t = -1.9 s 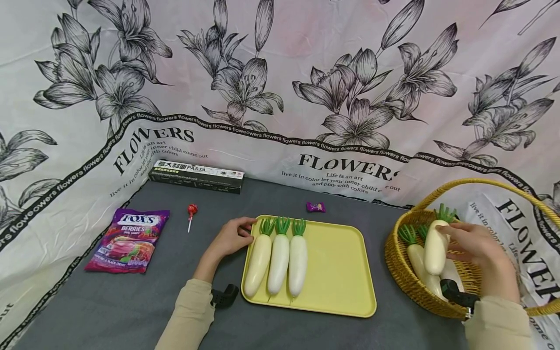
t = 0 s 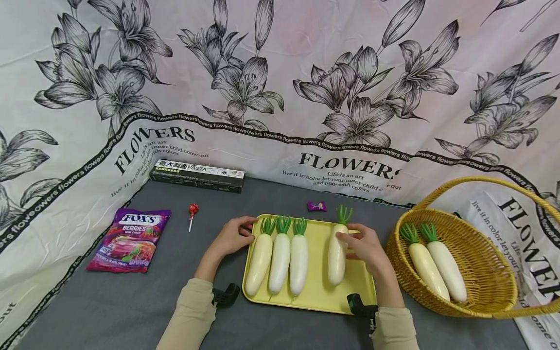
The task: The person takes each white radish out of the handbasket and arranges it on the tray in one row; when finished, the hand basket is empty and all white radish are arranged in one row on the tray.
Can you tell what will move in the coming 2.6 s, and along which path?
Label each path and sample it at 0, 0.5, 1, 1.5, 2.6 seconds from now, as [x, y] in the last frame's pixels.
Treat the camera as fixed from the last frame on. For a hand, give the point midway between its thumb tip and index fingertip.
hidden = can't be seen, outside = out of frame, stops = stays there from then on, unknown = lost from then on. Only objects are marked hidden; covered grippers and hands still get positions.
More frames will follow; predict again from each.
cream-white radish with green top: [338, 253] [325, 262] [320, 264] stops
right hand: [345, 229] [331, 237] [325, 240] [323, 241] [357, 226]

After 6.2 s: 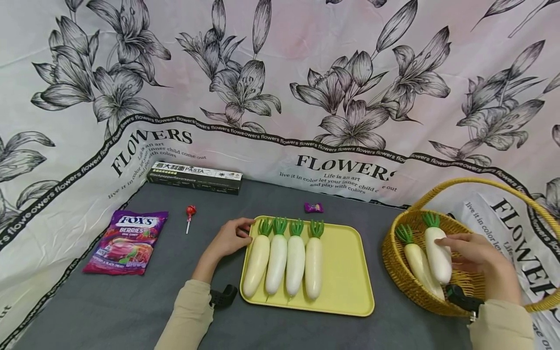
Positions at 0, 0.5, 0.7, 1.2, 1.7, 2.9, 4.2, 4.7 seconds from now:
white radish with green top: [438, 255] [434, 251] [430, 250] [414, 250] [390, 249] [342, 261] [332, 268] [332, 268]
right hand: [444, 238] [443, 235] [440, 233] [423, 232] [396, 230] [347, 243] [349, 244] [362, 235]

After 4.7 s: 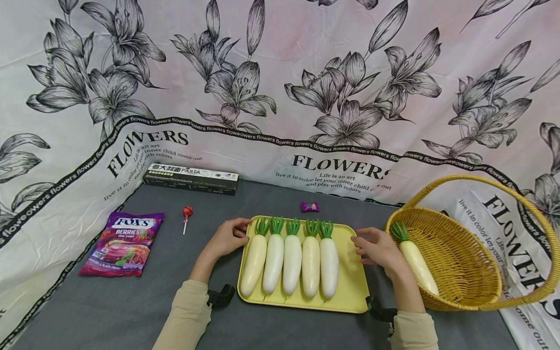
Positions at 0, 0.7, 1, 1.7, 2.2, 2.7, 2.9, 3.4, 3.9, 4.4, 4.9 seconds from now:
cream-white radish with green top: [418, 267] [418, 267] [418, 267] [418, 267] [418, 267] [417, 266] [418, 264] [422, 262] [423, 255] [412, 249] [381, 253]
right hand: [357, 233] [375, 222] [390, 216] [414, 221] [415, 244] [416, 248] [417, 247] [422, 240] [426, 233] [418, 227] [385, 229]

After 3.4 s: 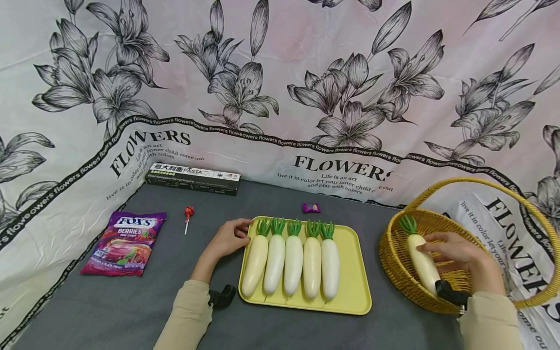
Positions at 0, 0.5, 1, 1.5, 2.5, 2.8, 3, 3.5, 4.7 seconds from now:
cream-white radish with green top: [424, 263] [425, 257] [415, 251] [383, 254] [351, 267] [350, 271] [350, 271] [349, 273] [347, 282]
right hand: [424, 241] [428, 235] [420, 228] [386, 231] [354, 246] [353, 249] [351, 247] [343, 240] [335, 241]

